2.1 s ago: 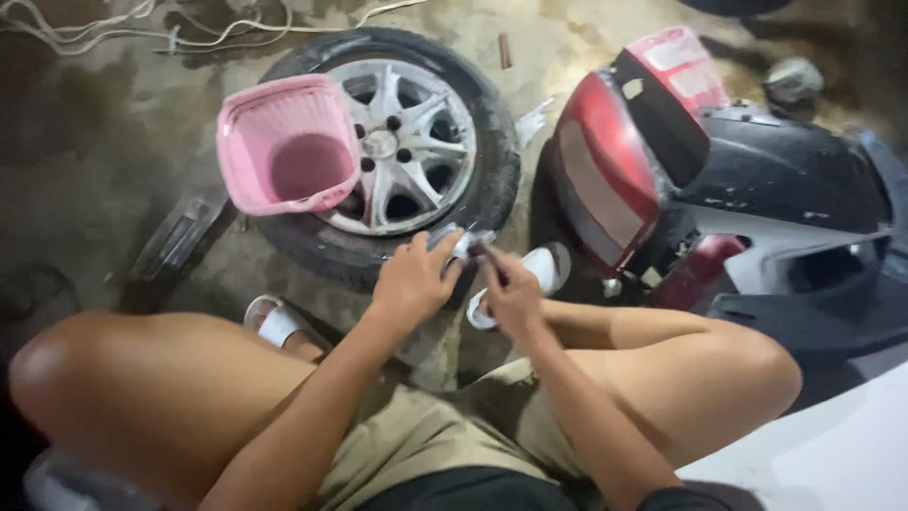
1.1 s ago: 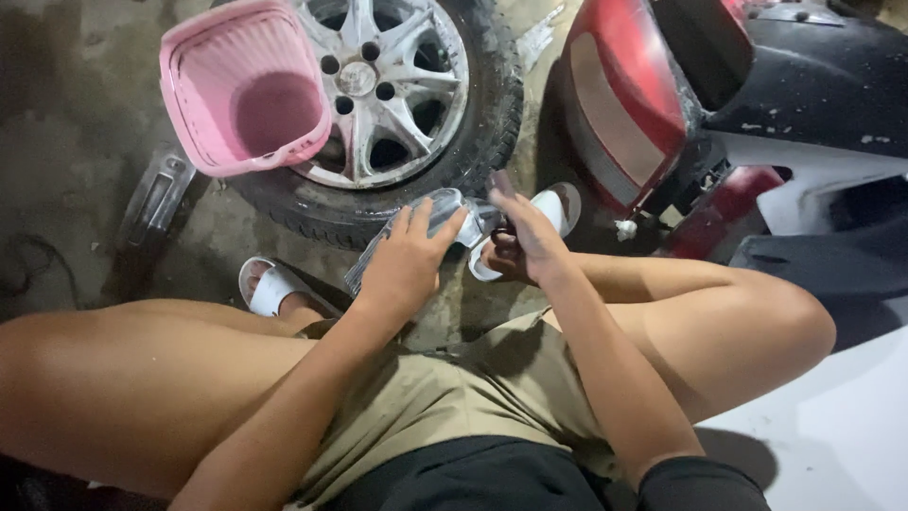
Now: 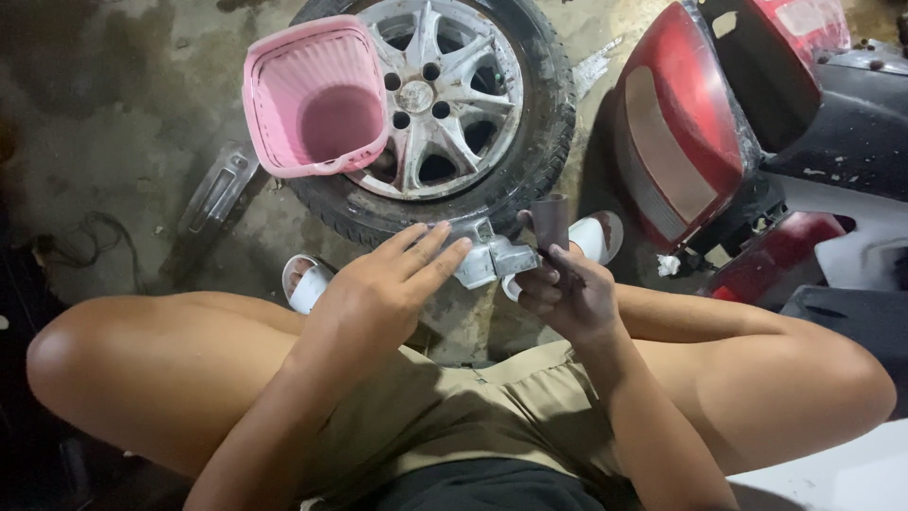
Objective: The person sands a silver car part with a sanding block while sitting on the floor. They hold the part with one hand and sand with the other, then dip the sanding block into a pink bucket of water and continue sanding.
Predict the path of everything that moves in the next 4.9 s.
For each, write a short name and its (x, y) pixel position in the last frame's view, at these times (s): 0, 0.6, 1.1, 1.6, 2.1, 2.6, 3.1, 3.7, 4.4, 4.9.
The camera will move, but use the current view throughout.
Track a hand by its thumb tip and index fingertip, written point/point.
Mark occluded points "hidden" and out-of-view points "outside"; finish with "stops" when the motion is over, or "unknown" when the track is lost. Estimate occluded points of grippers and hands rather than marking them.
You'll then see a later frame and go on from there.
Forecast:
silver car part: (447, 255) (451, 250) (436, 200) (430, 204) (428, 205) (427, 203) (426, 220) (399, 200) (341, 229) (398, 209)
dark sanding block: (552, 234) (558, 233) (534, 223) (524, 208) (524, 202) (525, 206) (551, 189) (444, 119) (422, 132) (517, 165)
left hand: (385, 288)/(461, 246) (402, 281)/(466, 237) (419, 227)/(456, 188) (455, 226)/(466, 188) (463, 223)/(469, 190) (463, 219)/(468, 188) (454, 235)/(462, 204) (399, 192)/(426, 164) (336, 230)/(353, 208) (400, 205)/(424, 185)
right hand: (556, 250)/(521, 218) (567, 228)/(550, 270) (528, 214)/(530, 213) (518, 207)/(519, 216) (516, 206)/(518, 211) (519, 209)/(521, 223) (546, 170)/(562, 179) (424, 91)/(424, 111) (407, 138)/(417, 143) (505, 168)/(505, 178)

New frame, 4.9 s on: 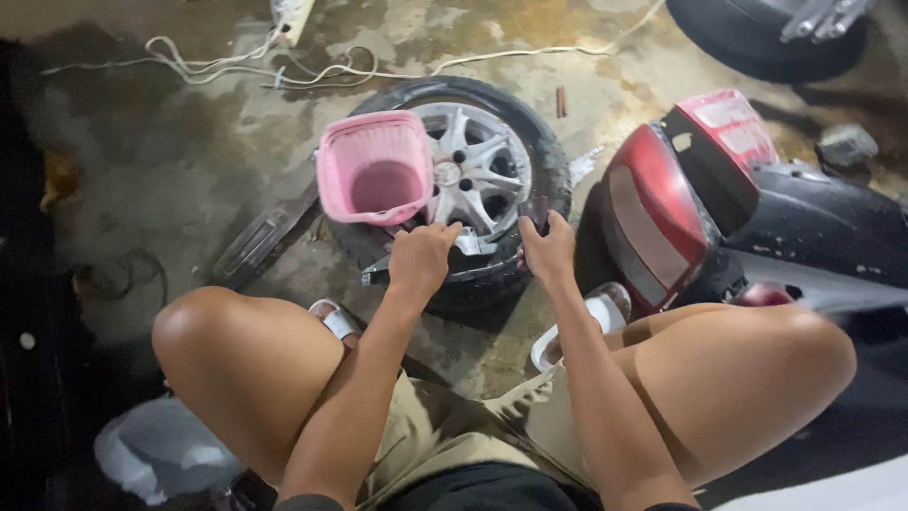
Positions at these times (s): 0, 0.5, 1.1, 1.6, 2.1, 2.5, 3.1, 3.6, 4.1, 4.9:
silver car part: (433, 251) (473, 245) (474, 241) (472, 252) stops
dark sanding block: (533, 220) (553, 236) (545, 246) (543, 237) (546, 250) (544, 235) (564, 246) (546, 237) (548, 245) (549, 256)
left hand: (435, 247)/(456, 233) (496, 267)/(501, 222) (513, 243)/(510, 219) (511, 256)/(510, 228) stops
right hand: (525, 221)/(524, 230) (543, 245)/(550, 238) (541, 249)/(542, 243) (538, 240)/(541, 233) (541, 254)/(543, 246) (536, 239)/(537, 231) (553, 250)/(553, 252) (541, 242)/(542, 242) (543, 252)/(544, 247) (544, 265)/(543, 262)

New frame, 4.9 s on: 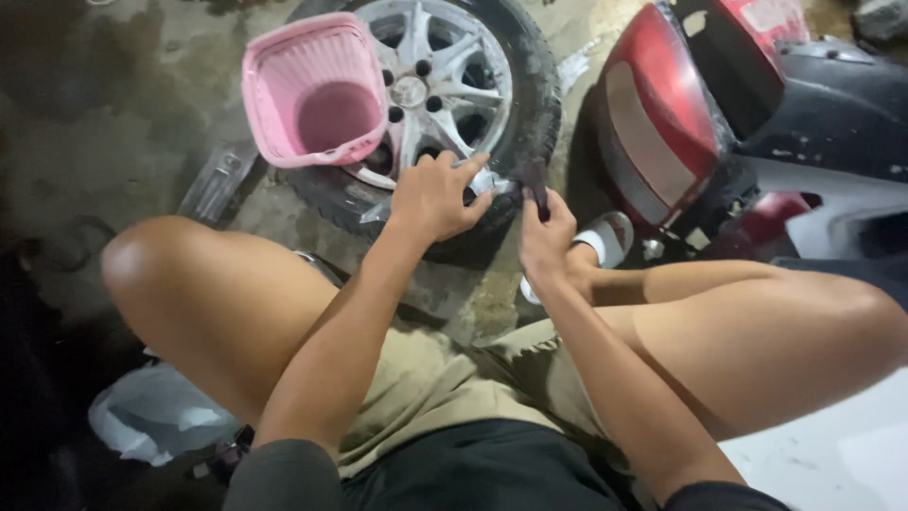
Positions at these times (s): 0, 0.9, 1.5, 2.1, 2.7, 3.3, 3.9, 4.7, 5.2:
silver car part: (443, 193) (440, 193) (444, 190) (444, 189) (442, 188) (432, 187) (461, 192) (420, 190) (418, 198)
dark sanding block: (535, 186) (529, 174) (562, 171) (532, 183) (532, 194) (566, 179) (584, 190) (541, 185) (512, 206)
left hand: (488, 193)/(482, 158) (490, 191)/(481, 156) (493, 196)/(484, 156) (491, 197)/(483, 155) (491, 193)/(481, 155) (444, 187)/(475, 153) (455, 203)/(496, 183) (431, 183)/(458, 162) (428, 195)/(454, 178)
right hand: (529, 197)/(528, 193) (523, 182)/(522, 178) (554, 163)/(555, 172) (519, 180)/(522, 183) (519, 201)/(522, 204) (557, 172)/(556, 167) (586, 194)/(581, 186) (526, 196)/(531, 170) (512, 228)/(503, 193)

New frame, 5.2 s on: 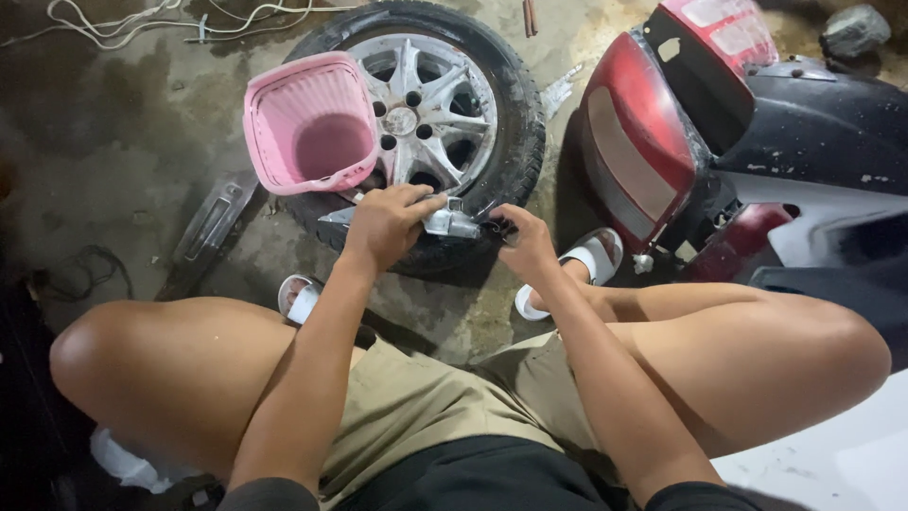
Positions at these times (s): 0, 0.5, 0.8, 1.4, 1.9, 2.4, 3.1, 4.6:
silver car part: (409, 221) (410, 214) (414, 211) (411, 212) (417, 213) (413, 214) (403, 238) (399, 243)
dark sanding block: (499, 226) (496, 230) (502, 233) (497, 233) (498, 230) (497, 234) (489, 244) hidden
left hand: (419, 218)/(443, 201) (467, 254)/(455, 188) (477, 239)/(454, 192) (475, 237)/(452, 192) (478, 242)/(454, 197) (477, 240)/(453, 194) (462, 270)/(441, 217) (450, 274)/(436, 222)
right hand: (501, 247)/(491, 214) (498, 251)/(490, 219) (504, 245)/(492, 222) (501, 235)/(492, 231) (502, 237)/(489, 232) (500, 234)/(501, 246) (493, 252)/(486, 243) (506, 309)/(506, 311)

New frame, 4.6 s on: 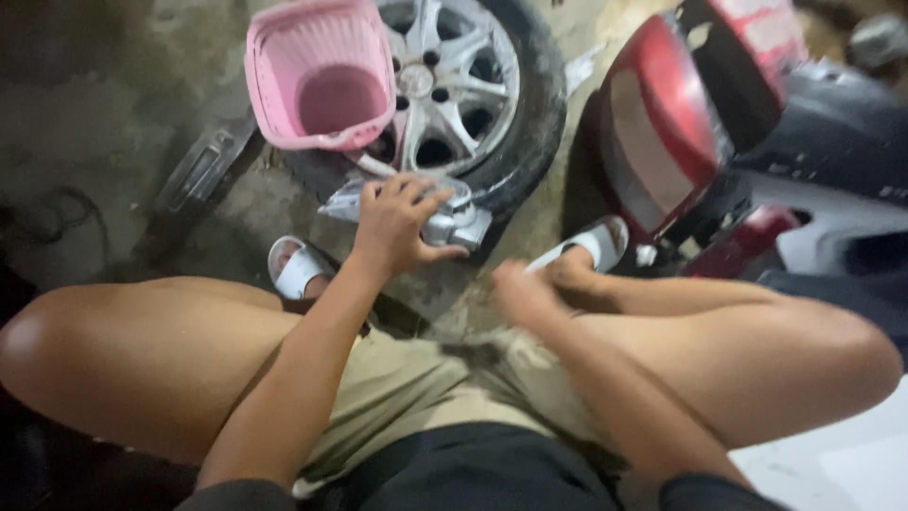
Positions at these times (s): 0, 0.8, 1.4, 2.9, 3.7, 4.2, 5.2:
dark sanding block: hidden (500, 220) (499, 221) (498, 210) (490, 218) (472, 255) (571, 200)
left hand: (460, 250)/(450, 194) (444, 269)/(455, 202) (444, 267)/(454, 204) (442, 271)/(451, 206) (439, 266)/(445, 202) (437, 266)/(445, 200) (446, 283)/(461, 206)
right hand: (508, 291)/(508, 293) (501, 233)/(490, 225) (503, 225)/(490, 216) (498, 232)/(488, 229) (490, 232)/(480, 226) (465, 297)/(460, 302) (571, 171)/(571, 159)

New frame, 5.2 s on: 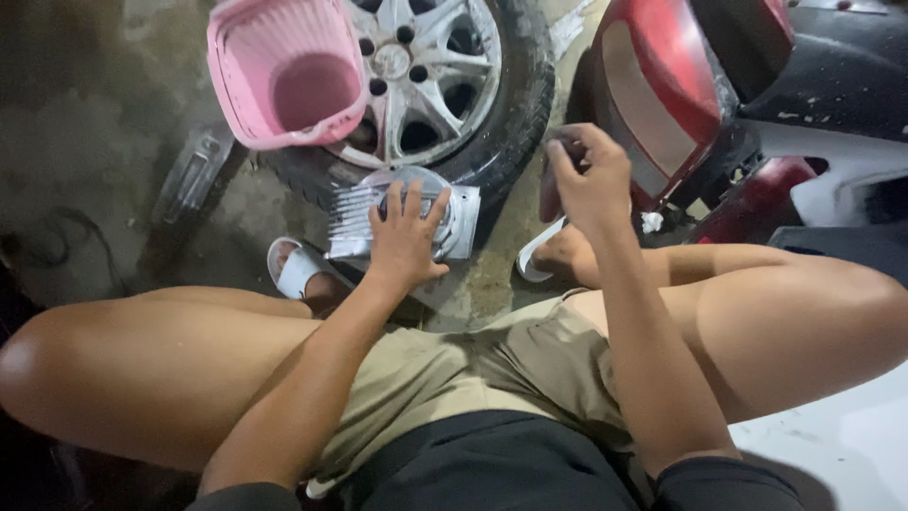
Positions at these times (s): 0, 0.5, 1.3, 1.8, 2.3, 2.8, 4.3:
silver car part: (406, 217) (428, 177) (458, 152) (454, 147) (448, 148) (455, 141) (449, 150)
dark sanding block: (559, 173) (557, 163) (531, 160) (535, 171) (540, 176) (560, 173) (532, 167)
left hand: (441, 271)/(447, 191) (477, 214)/(445, 131) (503, 194)/(494, 117) (508, 180)/(504, 125) (507, 175)/(504, 122) (516, 170)/(508, 100) (513, 164)/(509, 113)
right hand: (556, 142)/(555, 130) (553, 131)/(563, 123) (521, 147)/(533, 134) (525, 156)/(531, 153) (530, 166)/(535, 159) (541, 165)/(546, 163) (523, 148)/(534, 162)

